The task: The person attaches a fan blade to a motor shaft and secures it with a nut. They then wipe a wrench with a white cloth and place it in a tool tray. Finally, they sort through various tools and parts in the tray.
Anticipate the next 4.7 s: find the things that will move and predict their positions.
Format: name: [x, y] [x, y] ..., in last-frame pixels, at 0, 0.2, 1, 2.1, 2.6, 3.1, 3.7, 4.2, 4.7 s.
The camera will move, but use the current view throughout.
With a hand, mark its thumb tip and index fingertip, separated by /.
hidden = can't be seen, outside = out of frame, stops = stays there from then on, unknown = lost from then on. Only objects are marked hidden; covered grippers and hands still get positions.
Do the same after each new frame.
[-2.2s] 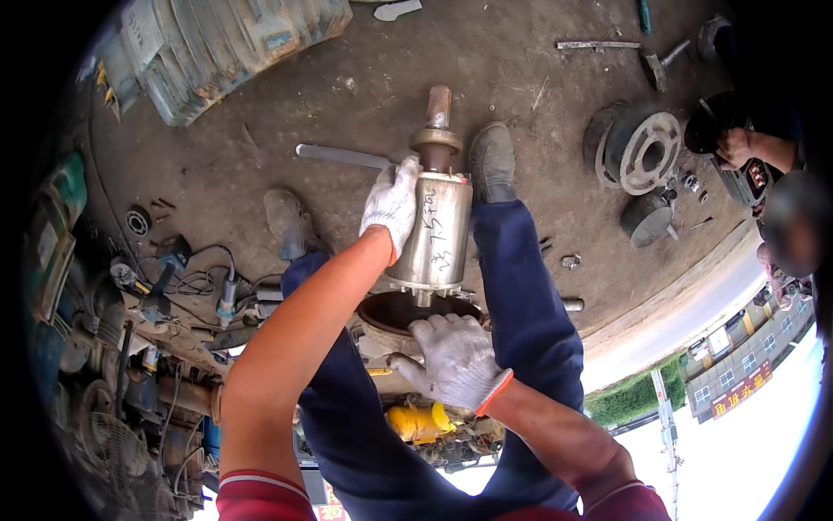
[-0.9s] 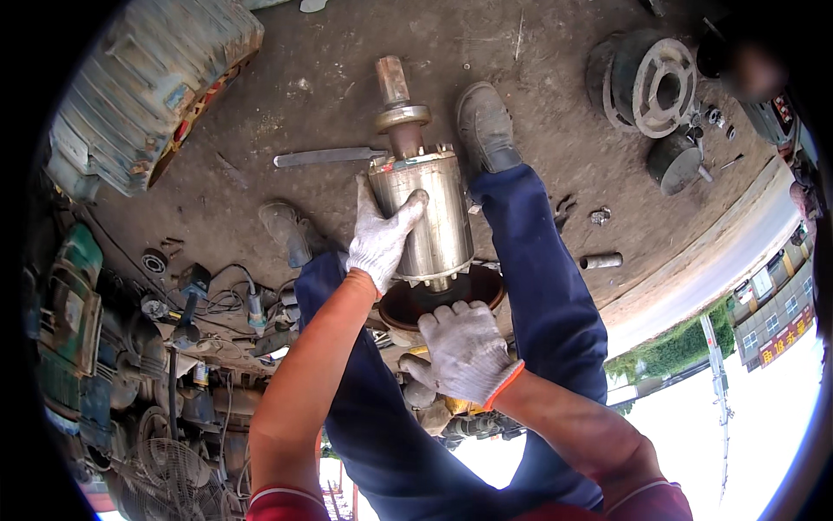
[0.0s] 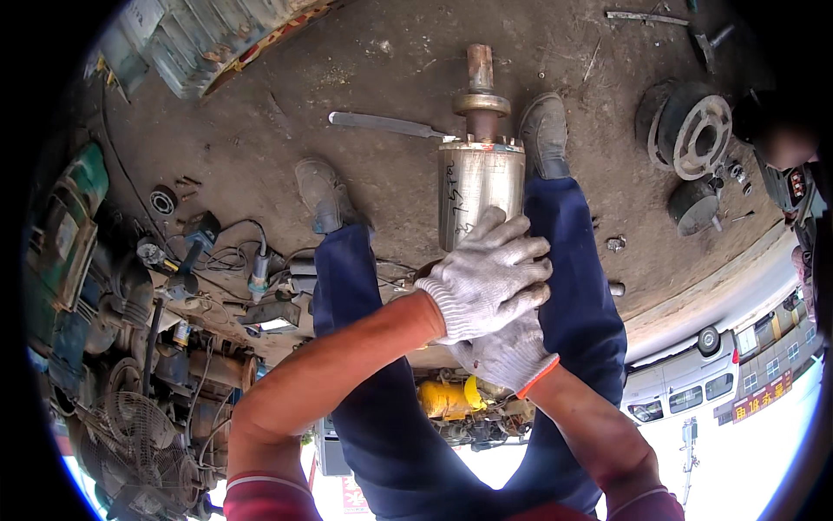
motor rotor with end cover and fan: [480, 221] [480, 226] [477, 223] [454, 273] [393, 284] [377, 206] [363, 152] [351, 120] [342, 93]
left hand: [530, 300]/[536, 270] [504, 243]/[523, 201] [520, 214]/[532, 170] [420, 340]/[471, 318] [397, 331]/[422, 285] [414, 253]/[417, 215] [392, 191]/[395, 152] [364, 148]/[370, 112] [359, 124]/[366, 86]
right hand: [447, 343]/[457, 303] [449, 338]/[471, 307] [440, 336]/[461, 302] [440, 343]/[461, 327] [370, 353]/[399, 336] [346, 296]/[372, 273] [343, 223]/[369, 194] [315, 182]/[339, 141] [304, 165]/[327, 119]

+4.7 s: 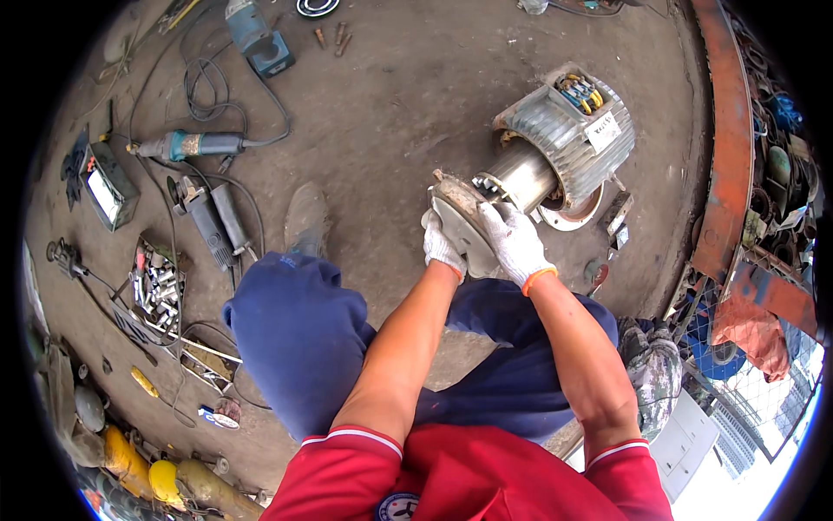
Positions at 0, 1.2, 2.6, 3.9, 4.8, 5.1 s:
motor rotor with end cover and fan: [484, 206] [495, 185] [495, 198] [495, 194] [489, 199] [495, 210]
left hand: [427, 210]/[451, 203] [447, 184]/[474, 178] [451, 114]/[434, 124] [463, 136]/[460, 133] [478, 163]/[489, 150] [507, 191]/[508, 173]
right hand: [481, 209]/[487, 209] [505, 190]/[516, 183] [517, 230]/[516, 232] [547, 214]/[552, 210] [518, 233]/[508, 223] [515, 233]/[506, 222]

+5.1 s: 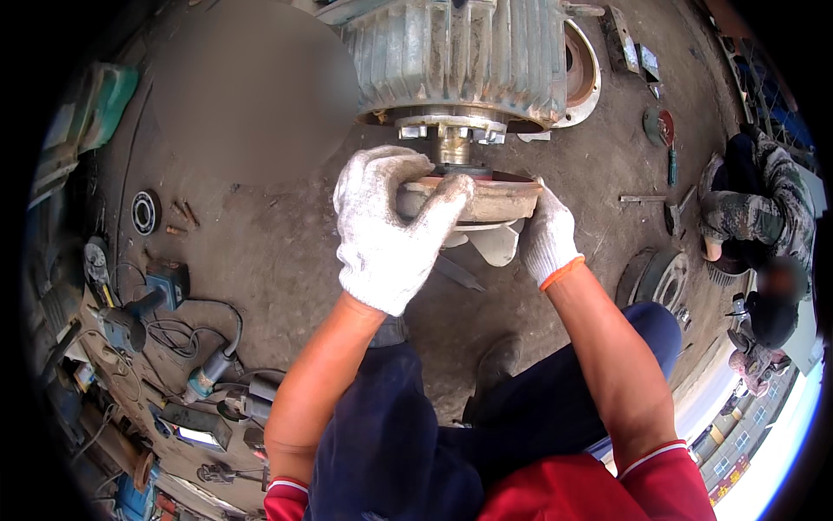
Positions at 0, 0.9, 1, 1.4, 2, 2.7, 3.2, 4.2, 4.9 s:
motor rotor with end cover and fan: [469, 195] [451, 191] [454, 188] [468, 192] [469, 192] [469, 192] [468, 192] [477, 188] [490, 190]
thin metal rod: [606, 231] [606, 231] [606, 231] [606, 231] [606, 231] [605, 207] [603, 184] [593, 212] [587, 224]
left hand: [439, 190]/[413, 166] [387, 182]/[389, 157] [396, 184]/[397, 156] [416, 190]/[416, 162] [415, 198]/[420, 169] [410, 206]/[415, 172] [435, 224]/[435, 170] [474, 227]/[489, 163] [473, 222]/[493, 166]
right hand: [528, 178]/[506, 174] [585, 239]/[600, 234] [584, 237]/[599, 231] [580, 236]/[593, 229] [603, 217]/[602, 204] [555, 240]/[560, 222] [594, 198]/[591, 193] [555, 214]/[557, 193] [554, 212]/[559, 203]

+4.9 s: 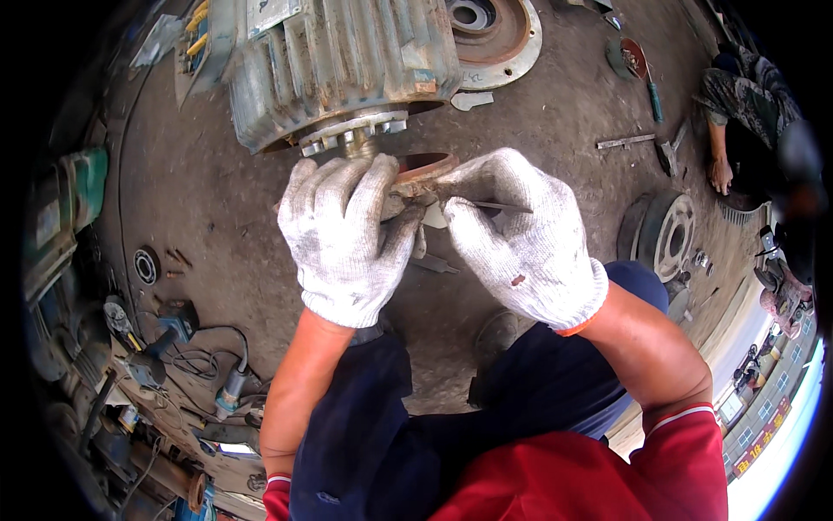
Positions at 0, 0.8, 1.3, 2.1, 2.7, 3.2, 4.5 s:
motor rotor with end cover and fan: [404, 182] [409, 185] [406, 187] [407, 183] [388, 191] stops
thin metal rod: [484, 204] [476, 202] [550, 201] [486, 180] [474, 206] [425, 216] [467, 195]
left hand: [401, 216]/[391, 160] [407, 214]/[394, 162] [398, 217]/[387, 163] [402, 214]/[397, 161] [385, 216]/[364, 164] [395, 216]/[381, 164] [391, 221]/[374, 166]
right hand: [460, 194]/[467, 182] [458, 202]/[456, 174] [495, 196]/[498, 180] [448, 188]/[454, 178] [434, 209]/[441, 193] [437, 206]/[422, 185] [439, 204]/[436, 184]

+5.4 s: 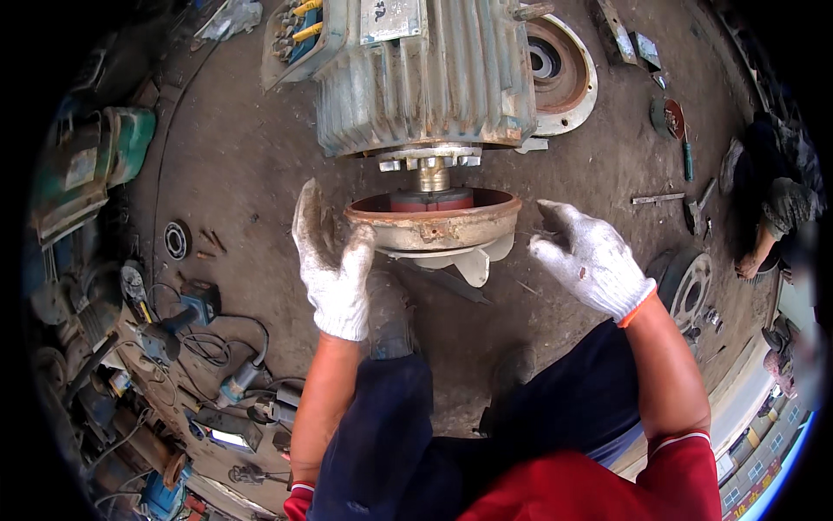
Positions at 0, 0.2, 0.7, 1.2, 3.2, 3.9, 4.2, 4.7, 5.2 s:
motor rotor with end cover and fan: [435, 221] [433, 217] [443, 217] [434, 227] [422, 183] [422, 183] [421, 178] [417, 178] [433, 188]
thin metal rod: [527, 288] [527, 288] [527, 288] [527, 288] [527, 288] [527, 288] [527, 288] [568, 245] [606, 200]
left hand: [373, 232]/[323, 191] [350, 228]/[364, 210] [344, 227]/[365, 205] [357, 234]/[366, 209] [332, 192]/[354, 174] [327, 193]/[348, 175] [327, 192]/[347, 175] [324, 198]/[336, 177] [444, 220]/[385, 156]
right hand: [530, 254]/[542, 211] [502, 228]/[520, 195] [533, 214]/[545, 200] [488, 238]/[509, 203] [508, 221]/[513, 187] [507, 214]/[510, 182] [578, 201]/[580, 189] [551, 287]/[552, 285] [570, 212]/[574, 187]

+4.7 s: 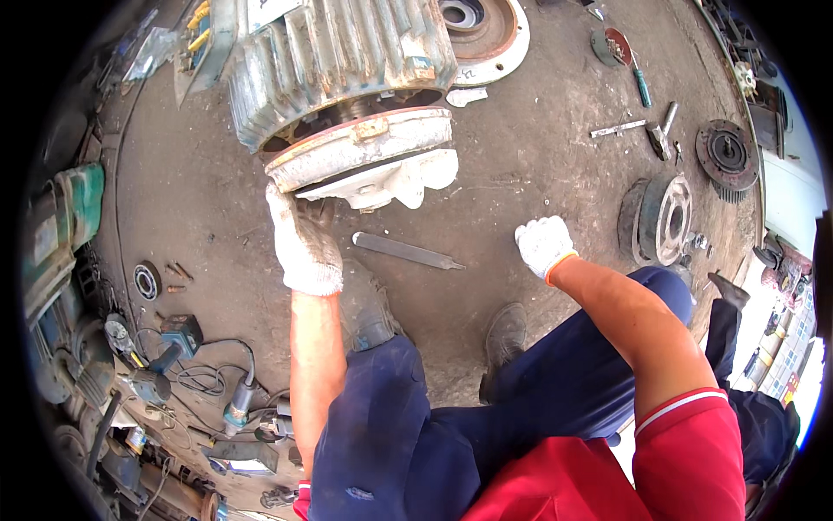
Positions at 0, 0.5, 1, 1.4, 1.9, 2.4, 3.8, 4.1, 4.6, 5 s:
motor rotor with end cover and fan: [362, 154] [370, 153] [382, 149] [373, 147] [374, 148] [375, 149] [384, 142] [387, 141] [378, 150] [372, 152]
thin metal rod: [542, 202] [554, 125] [486, 119] [470, 174] [475, 106] [522, 110] [515, 116] [501, 133] [511, 128] [479, 133]
left hand: [270, 192]/[283, 171] [389, 184]/[313, 132] [380, 172]/[316, 129] [381, 171]/[316, 126] [384, 173]/[321, 125] [374, 181]/[315, 139] [401, 166]/[356, 110] [401, 167]/[356, 110] [361, 173]/[313, 131] [376, 177]/[319, 133]
right hand: [528, 241]/[530, 239] [520, 147]/[520, 121] [477, 129]/[476, 101] [448, 170]/[434, 150] [453, 114]/[461, 98] [485, 110]/[500, 98] [501, 110]/[508, 112] [475, 134]/[484, 130] [469, 135]/[469, 125] [453, 155]/[448, 132]

